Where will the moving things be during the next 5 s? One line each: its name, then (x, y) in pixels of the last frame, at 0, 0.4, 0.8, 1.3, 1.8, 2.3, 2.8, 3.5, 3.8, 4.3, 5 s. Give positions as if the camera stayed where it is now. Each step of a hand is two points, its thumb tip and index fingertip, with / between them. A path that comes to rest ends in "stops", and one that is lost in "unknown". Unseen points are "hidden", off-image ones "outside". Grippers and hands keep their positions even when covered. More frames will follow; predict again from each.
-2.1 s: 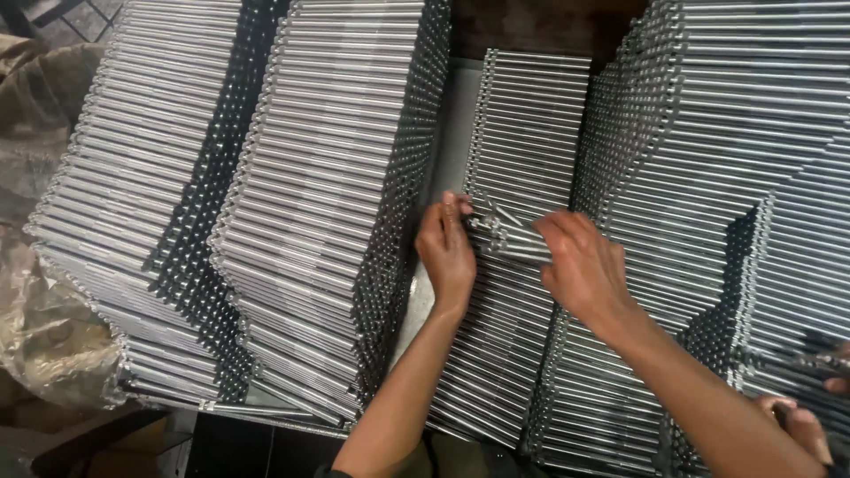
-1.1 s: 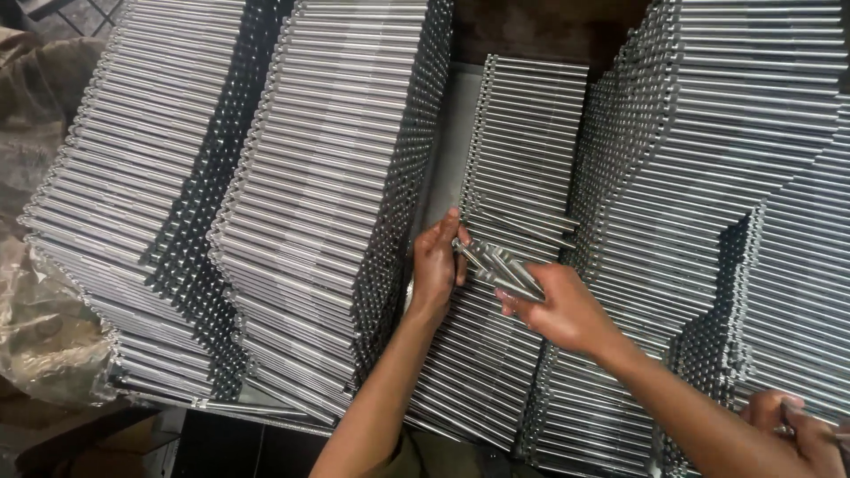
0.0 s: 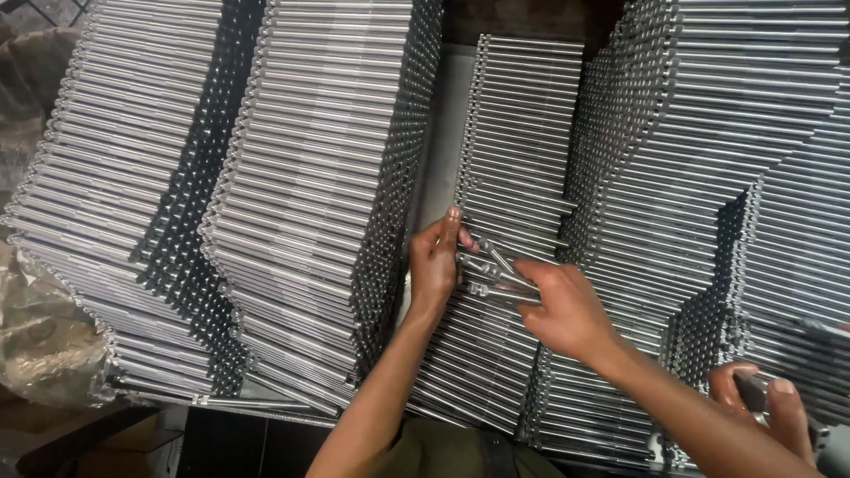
small steel ring gauge: hidden hidden (437, 261) (430, 253) (435, 270) (430, 269) (424, 279) (427, 266) (432, 264) (445, 243) (470, 249)
bunch of steel rods: (502, 278) (491, 278) (496, 283) (485, 272) (480, 287) (477, 292) (474, 290) (506, 260) stops
left hand: (453, 205)/(467, 239) (448, 217)/(466, 255) (459, 217)/(468, 262) (439, 219)/(461, 246) (450, 238)/(472, 270) (443, 236)/(459, 272) (431, 247)/(457, 280) (440, 235)/(458, 260) (456, 241)/(457, 248) (463, 231)/(461, 199) (488, 237)/(497, 207)
right hand: (523, 308)/(512, 297) (494, 308)/(493, 295) (488, 299)/(477, 295) (500, 292)/(487, 278) (479, 305)/(477, 312) (493, 311)/(475, 292) (486, 310)/(475, 309) (538, 233)/(535, 242) (539, 225)/(527, 231) (513, 266)/(520, 235) (613, 316)/(589, 306)

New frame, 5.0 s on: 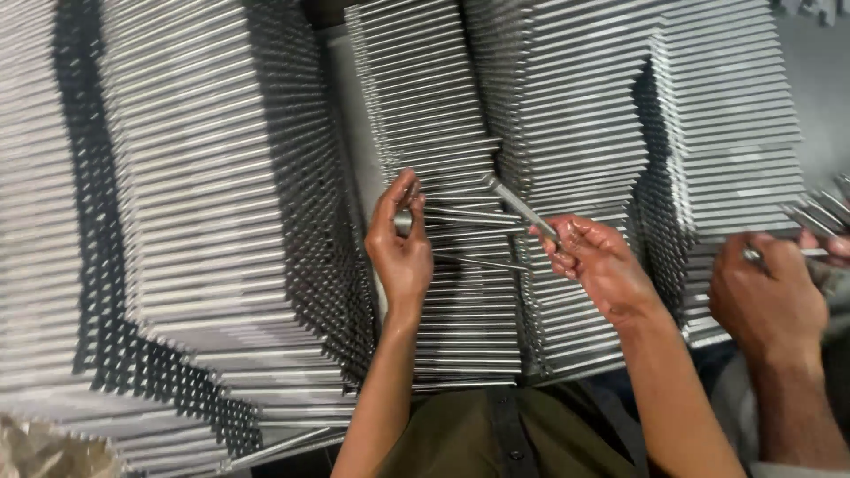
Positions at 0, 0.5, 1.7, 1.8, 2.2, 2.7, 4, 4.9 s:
small steel ring gauge: (402, 222) (431, 219) (386, 247) (377, 243) (372, 224) (366, 205) (355, 98) (371, 186)
bunch of steel rods: (471, 218) (471, 218) (471, 218) (471, 218) (471, 218) (432, 164) hidden hidden
single steel rod: (523, 210) (651, 409) hidden hidden hidden hidden hidden hidden
left hand: (415, 203)/(408, 172) (459, 205)/(456, 186) (415, 229)/(405, 214) (402, 225)/(392, 204) (389, 212)/(371, 183) (379, 190)/(353, 163) (370, 90)/(340, 56) (389, 157)/(393, 154)
right hand: (562, 226)/(538, 226) (822, 324)/(776, 255) (695, 255)/(693, 246) (698, 254)/(697, 245) (590, 292)/(573, 259) (425, 200)/(397, 173) (405, 85)/(447, 8) (560, 113)/(606, 66)

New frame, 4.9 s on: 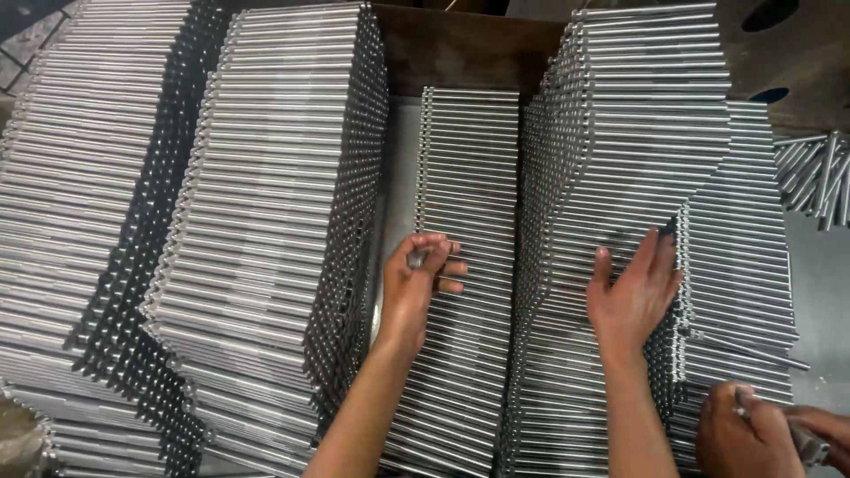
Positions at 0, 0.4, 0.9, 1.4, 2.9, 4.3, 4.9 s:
bunch of steel rods: hidden (560, 258) (544, 258) (545, 257) (455, 313) (460, 328) (459, 330)
left hand: (443, 240)/(446, 237) (446, 296)/(448, 300) (420, 303)/(425, 305) (403, 310)/(414, 305) (400, 275)/(420, 303) (387, 270)/(413, 298) (381, 278)/(407, 305)
right hand: (600, 249)/(650, 226) (532, 270)/(590, 227) (530, 279)/(535, 228) (545, 262)/(535, 238) (452, 347)/(459, 353) (489, 356)/(468, 327) (485, 356)/(469, 321)

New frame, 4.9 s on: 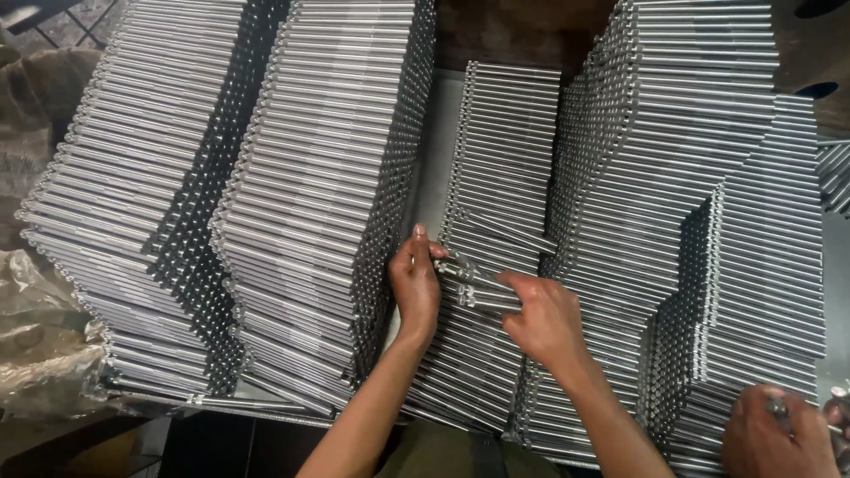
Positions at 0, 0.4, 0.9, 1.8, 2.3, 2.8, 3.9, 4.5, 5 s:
bunch of steel rods: (486, 288) (484, 277) (483, 289) (481, 295) (486, 292) (485, 295) (470, 302) (466, 311) (509, 308)
left hand: (419, 227)/(441, 255) (432, 223)/(443, 257) (438, 231)/(454, 263) (439, 247)/(452, 282) (432, 234)/(449, 261) (441, 235)/(457, 270) (432, 238)/(450, 274) (434, 243)/(451, 281) (414, 251)/(437, 280)
right hand: (510, 315)/(496, 281) (481, 311)/(474, 294) (498, 315)/(481, 289) (465, 313)/(462, 313) (493, 311)/(489, 302) (485, 313)/(478, 304) (490, 324)/(474, 291) (481, 336)/(460, 308) (507, 323)/(505, 284)

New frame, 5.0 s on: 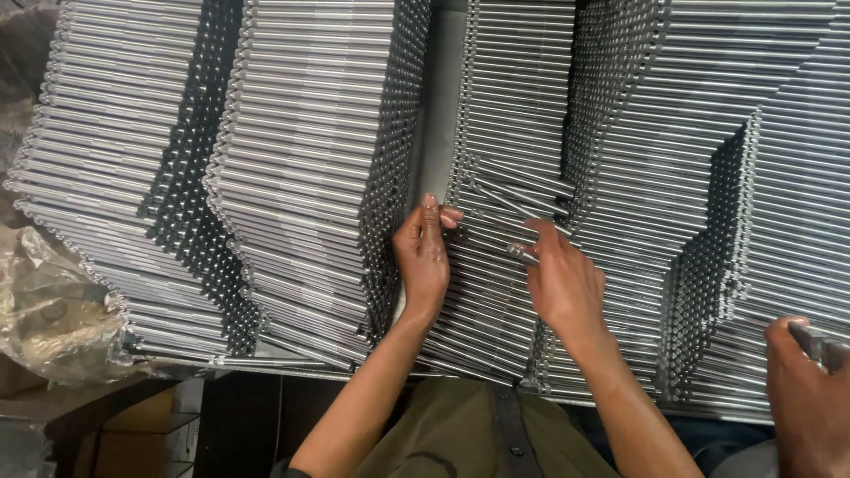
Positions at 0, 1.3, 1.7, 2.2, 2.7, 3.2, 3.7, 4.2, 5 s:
small steel ring gauge: hidden (427, 211) (445, 152) (451, 117) (461, 119) (470, 78) (458, 101) (452, 122) (462, 138)
bunch of steel rods: (529, 254) (511, 189) hidden hidden hidden hidden hidden hidden hidden
left hand: (426, 198)/(453, 227) (453, 187)/(450, 188) (461, 147)/(435, 104) (461, 113)/(442, 77) (479, 119)/(461, 81) (487, 78)/(467, 42) (477, 98)/(454, 62) (470, 118)/(444, 81) (481, 136)/(465, 92)
right hand: (527, 269)/(524, 229) (485, 220)/(508, 168) (467, 199)/(467, 142) (489, 152)/(543, 93) (530, 130)/(588, 79) (541, 92)/(589, 47) (558, 82)/(590, 59) (535, 46)/outside (554, 150)/(591, 100)

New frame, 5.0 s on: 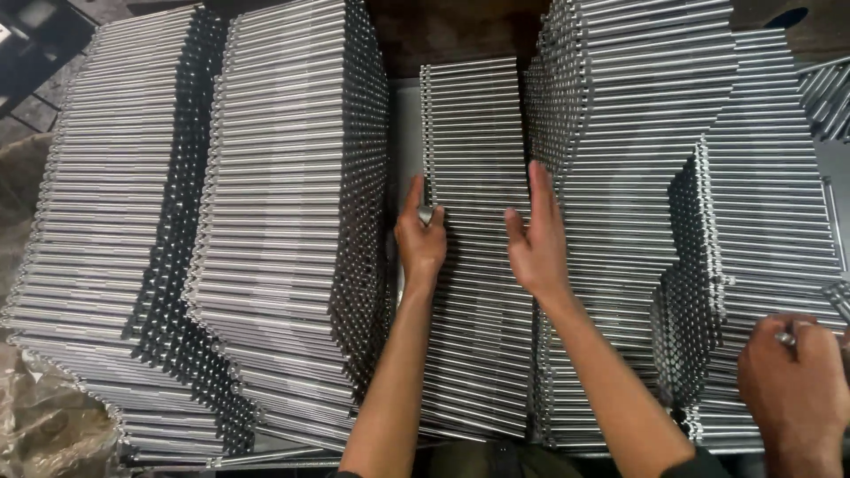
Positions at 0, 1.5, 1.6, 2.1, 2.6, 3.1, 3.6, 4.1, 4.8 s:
bunch of steel rods: hidden (580, 227) (535, 224) (514, 252) (487, 288) (486, 293) (481, 267) (474, 300) (466, 312)
left hand: (443, 210)/(421, 173) (424, 259)/(451, 287) (421, 250)/(445, 274) (401, 232)/(437, 251) (423, 241)/(442, 274) (402, 255)/(433, 276) (393, 254)/(423, 266) (424, 252)/(444, 288) (422, 257)/(439, 291)
right hand: (512, 215)/(536, 167) (606, 207)/(572, 203) (534, 203)/(523, 205) unknown

